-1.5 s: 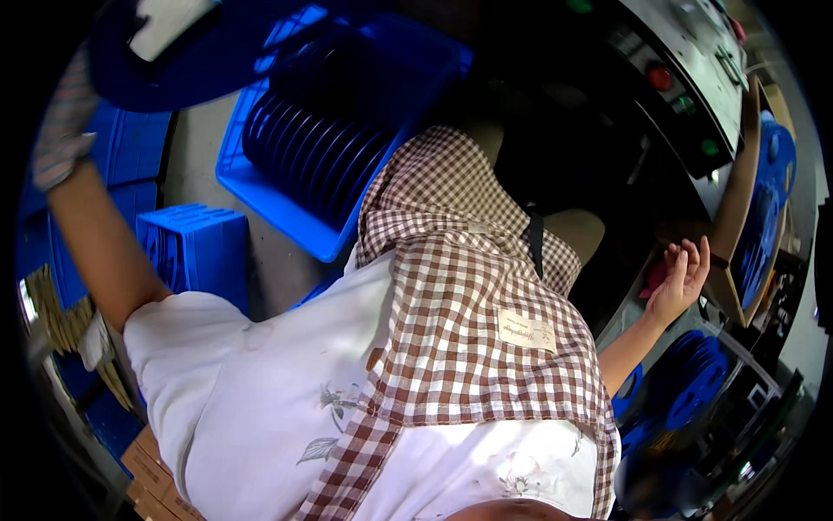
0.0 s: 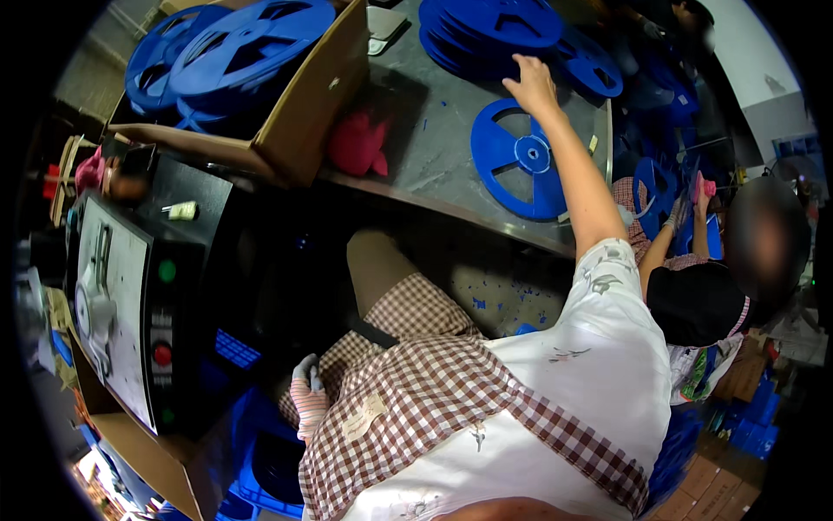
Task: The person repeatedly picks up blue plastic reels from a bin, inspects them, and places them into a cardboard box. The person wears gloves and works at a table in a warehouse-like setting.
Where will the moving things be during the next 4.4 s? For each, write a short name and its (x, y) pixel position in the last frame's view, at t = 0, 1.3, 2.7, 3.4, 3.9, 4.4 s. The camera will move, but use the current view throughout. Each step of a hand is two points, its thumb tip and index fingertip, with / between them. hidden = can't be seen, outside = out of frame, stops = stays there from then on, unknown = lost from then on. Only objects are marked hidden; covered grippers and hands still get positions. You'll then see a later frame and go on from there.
bunch of blue plastic reels: (492, 13) (535, 5) (479, 79) (367, 173) (338, 261) (346, 269)
bunch of blue plastic reels: (482, 52) (482, 52) (482, 52) (482, 52) (482, 52) (533, 22)
left hand: (311, 369)/(312, 359) (320, 376)/(323, 368) (378, 181)/(367, 157) (336, 288)/(320, 215) (280, 327)/(298, 334) (282, 348)/(301, 343)
right hand: (502, 81)/(510, 55) (492, 42)/(496, 8) (673, 102)/(648, 110) (359, 316)/(358, 241) (506, 56)/(516, 24) (517, 83)/(524, 63)

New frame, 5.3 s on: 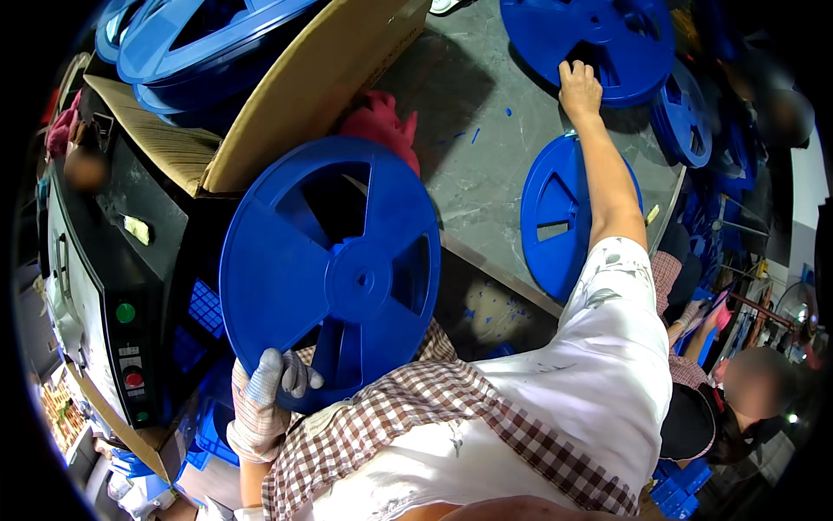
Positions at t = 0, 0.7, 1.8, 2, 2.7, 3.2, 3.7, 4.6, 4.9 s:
bunch of blue plastic reels: (345, 276) (317, 409) outside outside (112, 435) (110, 384) hidden hidden hidden
bunch of blue plastic reels: (590, 29) (671, 167) (89, 425) (77, 372) (111, 462) hidden hidden hidden hidden
small stack of blue plastic reels: (577, 215) (577, 215) (577, 215) (577, 215) (577, 215) (577, 215) (577, 215) (613, 190) (690, 279)
left hand: (269, 348)/(288, 346) (243, 439)/(266, 433) outside outside (147, 466)/(130, 465) (138, 406)/(123, 399) (285, 360)/(282, 338) (330, 345)/(329, 327) (354, 348)/(354, 329)
right hand: (571, 78)/(564, 64) (746, 141)/(745, 119) unknown

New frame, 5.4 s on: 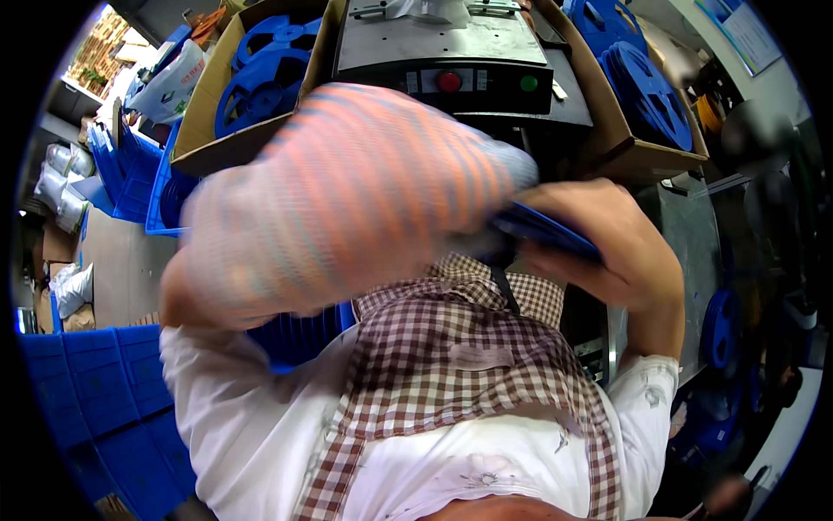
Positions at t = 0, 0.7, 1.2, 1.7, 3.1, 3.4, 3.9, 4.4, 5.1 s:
small stack of blue plastic reels: (534, 228) (281, 49) hidden hidden hidden hidden hidden hidden hidden
stack of blue plastic reels: (720, 328) (720, 328) (720, 328) (722, 305) (595, 244) (552, 232) (627, 267) (609, 274) (613, 273)
pink cloth bundle: (620, 201) (620, 201) (620, 201) (620, 201) (620, 201) (609, 200) (644, 293) stops
translucent squeeze bottle: (656, 399) (656, 399) (656, 399) (656, 399) (656, 399) (656, 399) (656, 399) (656, 403) (626, 321)
left hand: (462, 232)/(478, 183) (253, 99)/(255, 83) (587, 311)/(598, 312) (576, 309)/(583, 308) (513, 203)/(516, 222) (472, 192)/(471, 211) (559, 201)/(549, 222) (547, 202)/(537, 221) (546, 222)/(533, 231)
right hand: (535, 262)/(521, 217) (602, 234)/(605, 210) (700, 310)/(711, 312) (704, 292)/(718, 297) (633, 210)/(642, 208) (612, 209)/(620, 212) (631, 323)/(639, 329) (632, 390)/(642, 408) (605, 314)/(608, 322)

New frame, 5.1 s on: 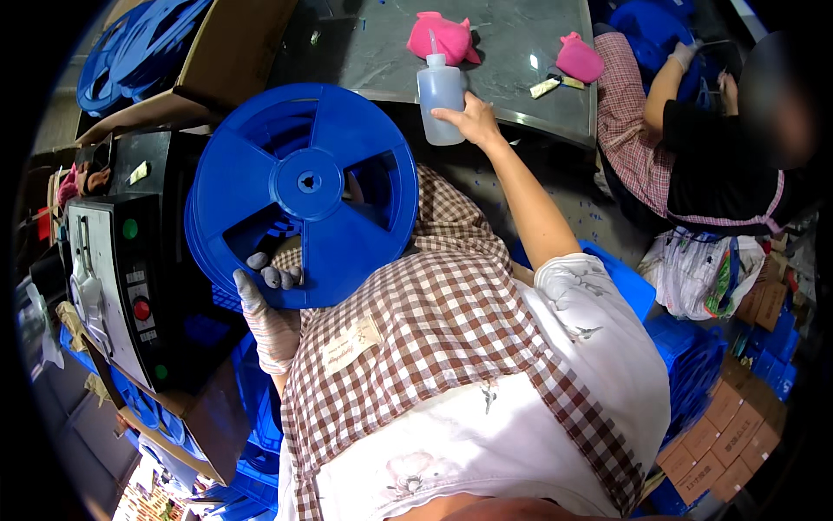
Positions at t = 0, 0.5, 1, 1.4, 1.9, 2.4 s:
stack of blue plastic reels: (307, 186) (306, 184) (305, 187) (316, 169) (337, 155) (319, 187)
pink cloth bundle: (440, 38) (440, 38) (440, 38) (440, 38) (440, 38) (286, 110)
translucent squeeze bottle: (441, 104) (458, 115) (470, 125) (579, 98) stops
left hand: (238, 275)/(261, 256) (238, 270)/(262, 254) (240, 271)/(261, 256) (227, 263)/(254, 245) (277, 234)/(291, 227) (280, 226)/(291, 216)
right hand: (432, 113)/(455, 100) (450, 122)/(466, 108) (463, 131)/(482, 120) (559, 108)/(583, 100) (474, 68)/(499, 53) (324, 124)/(314, 96)

